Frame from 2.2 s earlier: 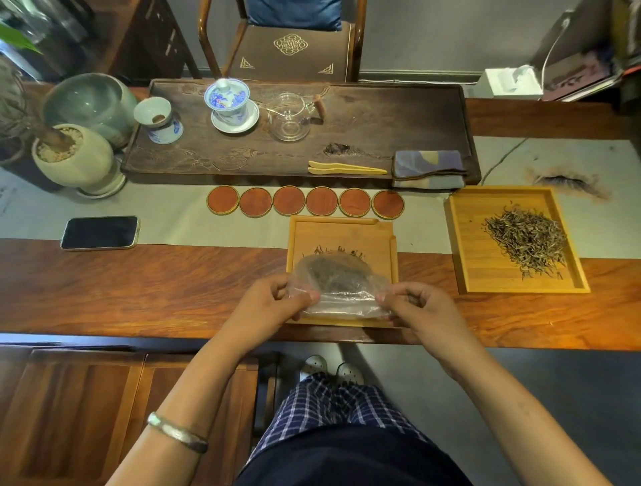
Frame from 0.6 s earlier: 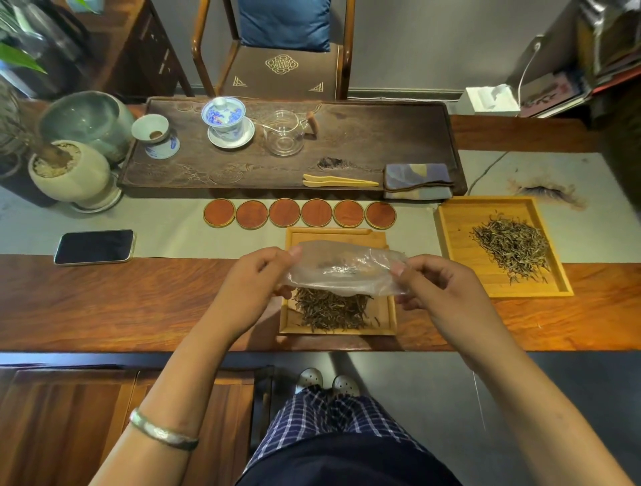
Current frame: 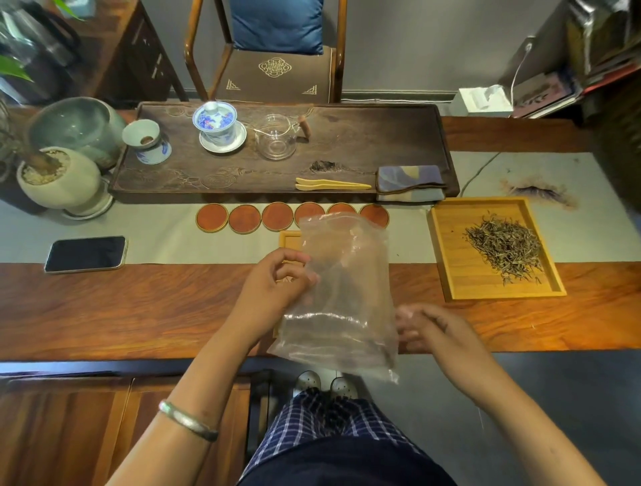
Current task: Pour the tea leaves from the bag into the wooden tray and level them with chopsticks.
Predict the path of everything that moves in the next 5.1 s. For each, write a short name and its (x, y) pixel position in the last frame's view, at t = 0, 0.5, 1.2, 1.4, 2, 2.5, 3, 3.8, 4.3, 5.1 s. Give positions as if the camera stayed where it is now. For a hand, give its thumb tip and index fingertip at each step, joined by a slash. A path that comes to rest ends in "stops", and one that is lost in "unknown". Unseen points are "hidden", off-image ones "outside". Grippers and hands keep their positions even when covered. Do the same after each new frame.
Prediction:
clear plastic zip bag: (340, 296) (338, 286) (192, 246) (187, 250) (192, 245) stops
bamboo tea tongs (chopsticks): (332, 184) (332, 184) (332, 184) (332, 184) (332, 184) (329, 180) (354, 266) (341, 322) (336, 318) (322, 309)
left hand: (315, 278)/(311, 262) (300, 281)/(293, 264) (157, 240)/(151, 230) (160, 245)/(147, 238) (158, 239)/(140, 241) (263, 269)/(257, 270) (277, 287)/(273, 295) (274, 293)/(275, 301) stops
right hand: (405, 311)/(387, 314) (379, 286)/(378, 287) (234, 245)/(231, 237) (225, 241)/(225, 243) (245, 224)/(252, 231) (313, 180)/(319, 173) (344, 267)/(347, 260) (335, 322)/(338, 313) (328, 321)/(333, 311) (316, 311)/(318, 302)

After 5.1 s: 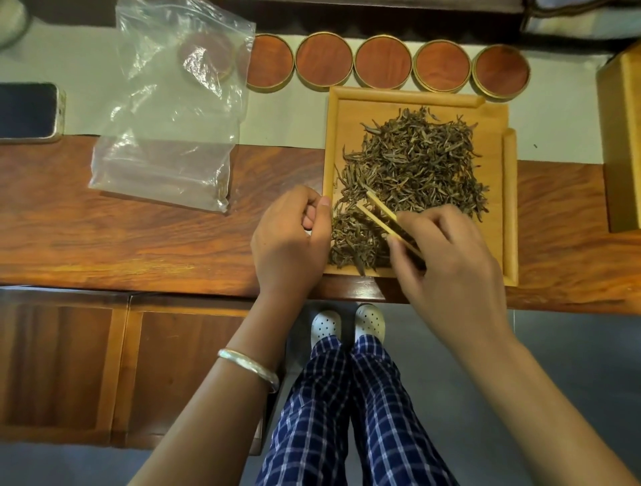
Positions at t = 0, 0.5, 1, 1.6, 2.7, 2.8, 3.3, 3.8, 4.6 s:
bamboo tea tongs (chopsticks): (403, 233) (415, 267) (433, 256) (408, 269) (463, 226) (464, 237) (467, 226) (502, 246) (433, 276)
pile of dried tea leaves: (411, 182) (411, 187) (413, 187) (417, 188) (414, 189) (412, 190) (417, 191) (421, 192) (425, 190)
right hand: (400, 235)/(403, 220) (412, 273)/(414, 250) (436, 261)/(438, 239) (411, 275)/(415, 255) (471, 233)/(476, 212) (472, 243)/(475, 223) (475, 229)/(480, 212) (509, 250)/(514, 230) (437, 283)/(442, 260)

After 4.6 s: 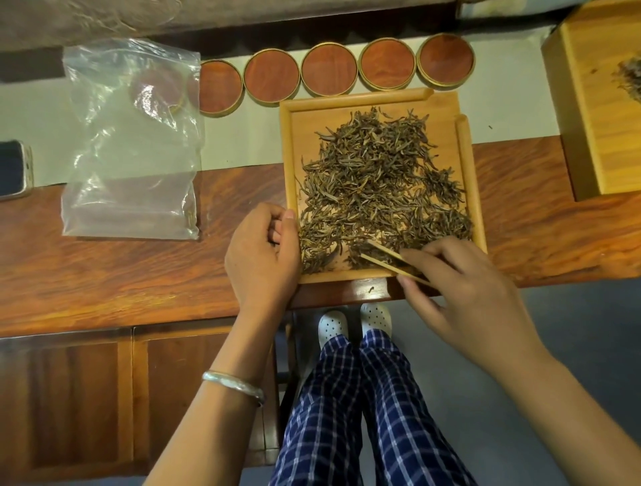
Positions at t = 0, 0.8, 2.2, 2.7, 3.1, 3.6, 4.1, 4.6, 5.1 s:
bamboo tea tongs (chopsticks): (409, 269) (355, 233) (346, 169) (351, 187) (346, 163) (370, 145) (343, 137) (335, 186) (386, 173)
pile of dried tea leaves: (378, 190) (376, 182) (357, 183) (357, 175) (353, 185) (354, 190) (349, 187) (364, 172) (357, 184)
right hand: (407, 277)/(409, 254) (355, 238)/(358, 220) (340, 167)/(350, 153) (343, 188)/(351, 173) (341, 161)/(351, 146) (362, 138)/(376, 127) (337, 130)/(349, 121) (328, 185)/(337, 173) (377, 172)/(386, 154)

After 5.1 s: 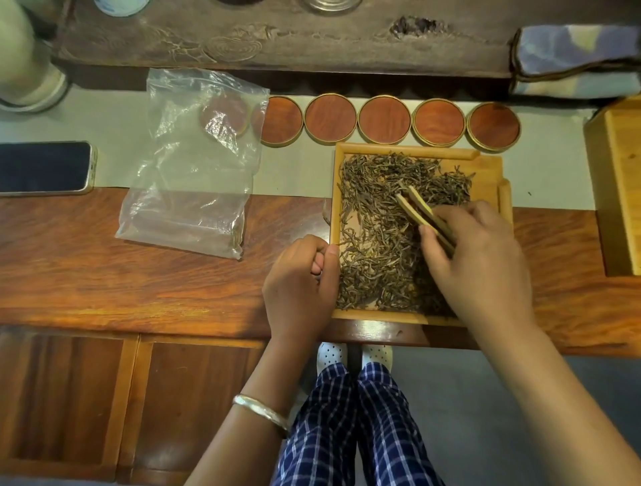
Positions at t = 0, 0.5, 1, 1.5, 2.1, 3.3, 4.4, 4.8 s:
bamboo tea tongs (chopsticks): (434, 225) (486, 226) (425, 249) (420, 241) (472, 257) (514, 237) (423, 201) (473, 196)
pile of dried tea leaves: (404, 230) (410, 234) (415, 227) (411, 227) (411, 233) (416, 236) (408, 235) (411, 234)
right hand: (426, 224)/(435, 207) (478, 226)/(491, 209) (420, 249)/(427, 235) (419, 241)/(426, 228) (464, 256)/(471, 243) (511, 234)/(520, 225) (418, 191)/(425, 183) (468, 192)/(479, 183)

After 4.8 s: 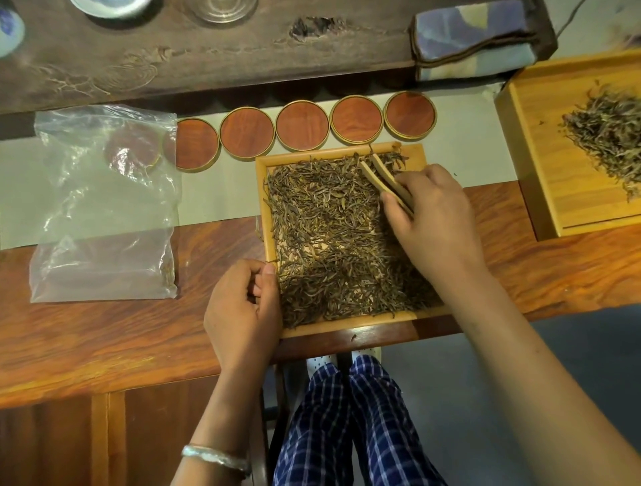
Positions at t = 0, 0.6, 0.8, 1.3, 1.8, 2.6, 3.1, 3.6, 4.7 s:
bamboo tea tongs (chopsticks): (396, 191) (420, 191) (412, 214) (382, 228) (369, 229) (400, 283) (412, 258) (402, 243) (355, 131)
right hand: (389, 188)/(400, 177) (411, 190)/(421, 177) (404, 219)/(411, 201) (376, 233)/(383, 217) (363, 231)/(370, 216) (399, 292)/(398, 266) (409, 264)/(411, 244) (399, 251)/(401, 232) (353, 144)/(341, 115)

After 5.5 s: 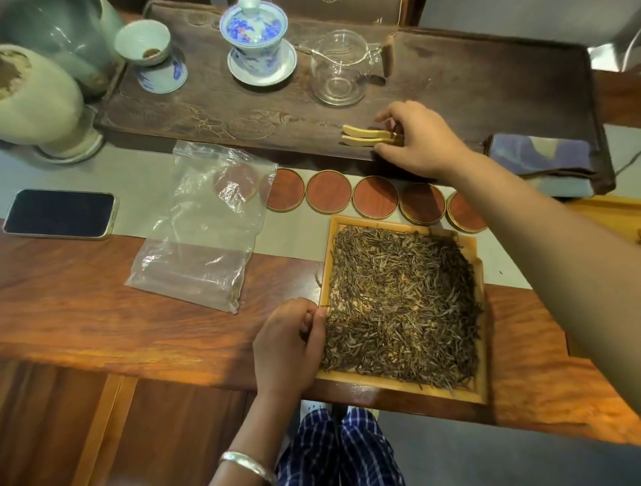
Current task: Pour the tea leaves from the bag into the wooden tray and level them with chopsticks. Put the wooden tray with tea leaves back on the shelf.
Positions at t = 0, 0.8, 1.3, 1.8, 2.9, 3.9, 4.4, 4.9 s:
square wooden tray with notched corner: (403, 306) (399, 305) (407, 304) (398, 282) hidden hidden hidden hidden
bamboo tea tongs (chopsticks): (386, 138) (402, 144) (402, 144) hidden hidden hidden hidden hidden
pile of dried tea leaves: (401, 306) (399, 304) (409, 304) (397, 283) hidden hidden hidden hidden
left hand: (318, 307)/(315, 326) (318, 308)/(320, 304) (324, 306)/(330, 285) (239, 300)/(248, 275) unknown
right hand: (378, 144)/(379, 120) (486, 327)/(479, 314) (487, 320)/(486, 302) (546, 277)/(522, 269) unknown

